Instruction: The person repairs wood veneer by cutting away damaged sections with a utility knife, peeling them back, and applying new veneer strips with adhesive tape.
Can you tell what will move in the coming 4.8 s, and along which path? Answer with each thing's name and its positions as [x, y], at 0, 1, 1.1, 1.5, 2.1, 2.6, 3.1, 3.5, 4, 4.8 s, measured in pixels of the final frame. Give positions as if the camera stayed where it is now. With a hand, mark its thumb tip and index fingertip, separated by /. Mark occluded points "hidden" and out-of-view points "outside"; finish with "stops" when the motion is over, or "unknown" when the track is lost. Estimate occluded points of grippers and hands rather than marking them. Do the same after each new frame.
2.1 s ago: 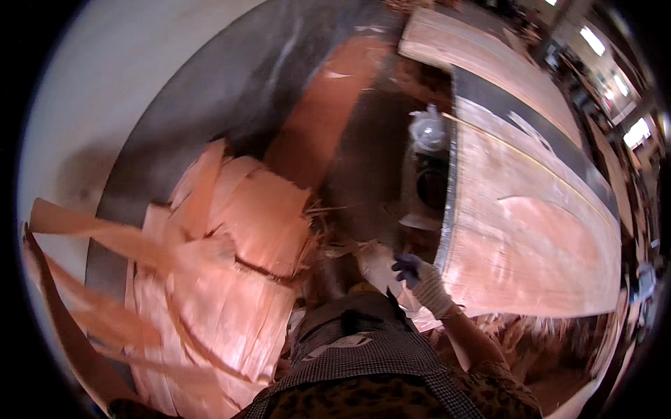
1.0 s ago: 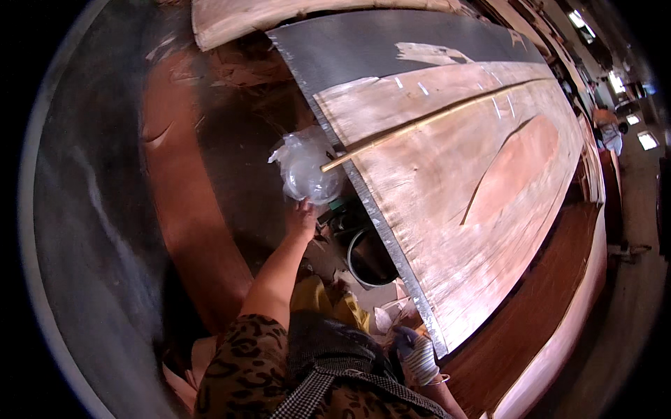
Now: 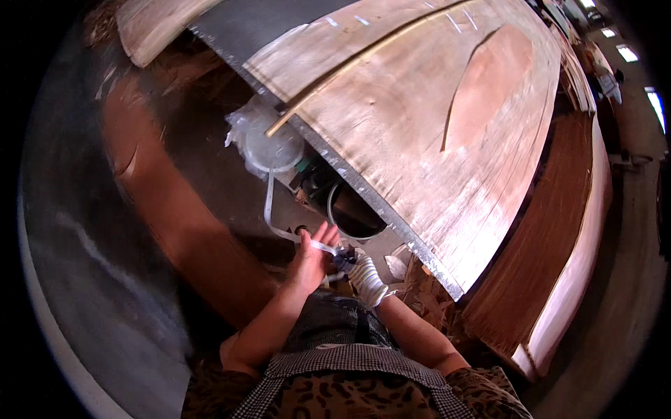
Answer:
white adhesive tape strip: [317, 245] [401, 282] [429, 325] [484, 309] [519, 253] [477, 187] [466, 171] [491, 224] [505, 282] [544, 164]
utility knife: hidden hidden hidden hidden hidden [466, 147] [471, 156] [474, 163] [512, 288] [537, 141]
left hand: [301, 231]/[328, 222] [353, 247]/[356, 220] [360, 245]/[358, 219] [476, 312]/[474, 305] [435, 127]/[444, 119] [435, 145]/[440, 130] [433, 149]/[437, 135] [444, 173]/[454, 160] [504, 249]/[511, 240] [498, 129]/[498, 112]
right hand: [334, 260]/[333, 256] [429, 321]/[429, 320] [448, 353]/[447, 351] [482, 309]/[486, 303] [536, 227]/[537, 223] [460, 152]/[456, 155] [451, 160]/[454, 158] [476, 171]/[476, 169] [512, 292]/[512, 290] [534, 145]/[532, 146]

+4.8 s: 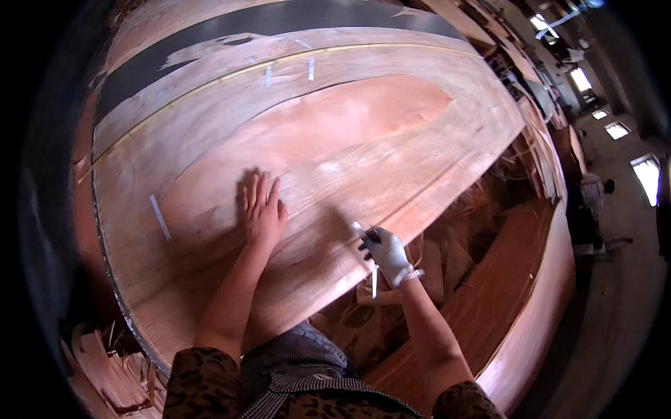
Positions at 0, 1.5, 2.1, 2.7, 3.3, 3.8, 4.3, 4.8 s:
white adhesive tape strip: [374, 272] [350, 134] [410, 140] [449, 127] [453, 116] [402, 85] [409, 82] hidden
utility knife: [374, 233] hidden hidden [451, 112] [429, 97] [405, 81] hidden hidden
left hand: [283, 209]/[279, 184] [339, 108]/[342, 96] [407, 147]/[408, 137] [444, 110]/[446, 103] [452, 112]/[450, 106] [398, 88]/[399, 76] [355, 148]/[350, 127] [304, 382]/[282, 382]
right hand: [365, 240]/[363, 241] [356, 95]/[357, 94] [413, 144]/[414, 146] [445, 110]/[444, 116] [455, 113]/[455, 115] [405, 79]/[405, 83] [452, 149]/[455, 153] [366, 247]/[367, 242]

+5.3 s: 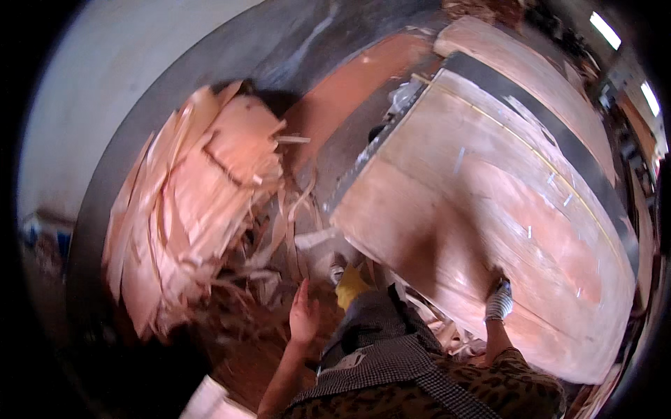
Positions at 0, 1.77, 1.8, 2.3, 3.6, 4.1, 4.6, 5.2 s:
long bamboo stick: [550, 163] [564, 148] [564, 146] [488, 97] [400, 122] [377, 153] hidden hidden
large patched veneer sheets: [508, 215] [508, 215] [508, 215] [508, 215] [539, 223] [524, 263] [442, 398] outside
utility knife: hidden hidden hidden hidden hidden [351, 144] [202, 291] hidden
left hand: [316, 305]/[306, 285] [415, 110]/[414, 110] [405, 112]/[404, 113] [428, 87]/[438, 90] [446, 85]/[445, 91] [425, 121]/[420, 126] [336, 251]/[329, 254] [293, 339]/[288, 337]
right hand: [501, 282]/[501, 280] [396, 153]/[406, 155] [397, 145]/[408, 149] [345, 102]/[353, 109] [389, 116]/[383, 117] [373, 148]/[371, 149] [212, 314]/[214, 314] [189, 375]/[192, 379]

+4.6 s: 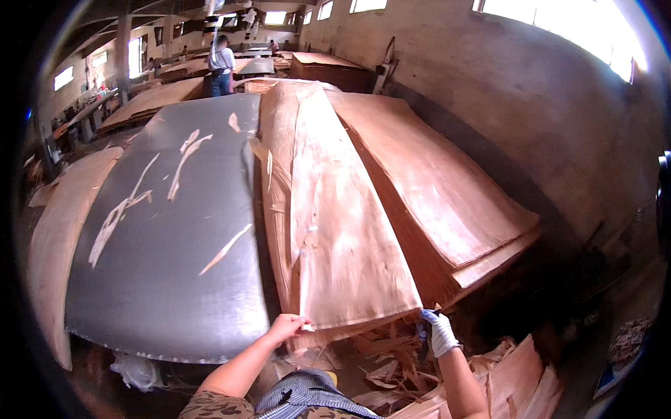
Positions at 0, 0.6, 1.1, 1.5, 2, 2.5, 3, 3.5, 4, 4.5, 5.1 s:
large patched veneer sheets: [325, 199] [361, 196] [361, 198] [365, 194] [367, 191] [366, 191] [374, 195] [375, 191] [360, 202] [365, 224] [378, 221]
left hand: [306, 320]/[312, 324] [378, 294]/[381, 299] [315, 291]/[319, 291] [314, 292]/[319, 288] [302, 291]/[302, 286] [304, 288]/[300, 288] [308, 300]/[301, 299] [312, 287]/[304, 285] [300, 291]/[294, 292] [308, 300]/[308, 301] [309, 298]/[309, 301]
right hand: [423, 312]/[423, 315] [468, 279]/[468, 279] [466, 260]/[467, 260] [473, 262]/[476, 262] [468, 264]/[469, 264] [468, 258]/[469, 256] [473, 269]/[475, 270] [469, 265]/[471, 266] [462, 260]/[463, 262] [462, 271]/[463, 271] [463, 276]/[465, 273]

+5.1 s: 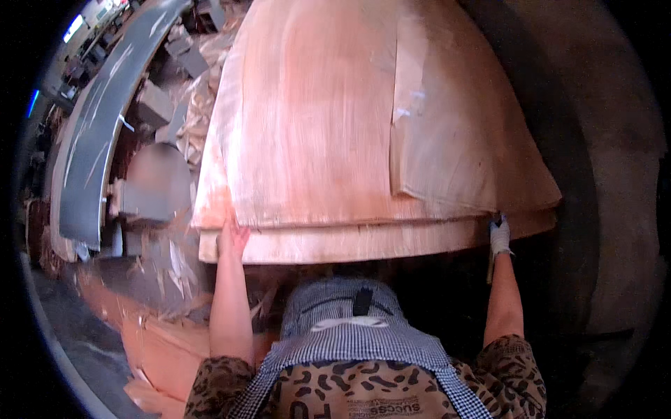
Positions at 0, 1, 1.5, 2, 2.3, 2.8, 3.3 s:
long bamboo stick: hidden [522, 228] [499, 107] [500, 91] [505, 97] [457, 91] [449, 86]
large patched veneer sheets: [351, 89] [414, 60] [467, 64] stops
bunch of thin pale veneer scraps: [391, 68] [391, 68] [391, 68] [392, 79] [393, 91] [388, 97] [321, 68]
left hand: [225, 217]/[231, 218] [307, 214]/[299, 188] [320, 167]/[319, 143] [408, 102]/[421, 90] [410, 98]/[419, 92] [409, 101]/[416, 96] [359, 68]/[357, 66]
right hand: [491, 221]/[497, 215] [516, 272]/[522, 273] [519, 275]/[521, 282] [531, 256]/[534, 263] [531, 263]/[532, 268] [469, 195]/[467, 200] [466, 197]/[465, 200]

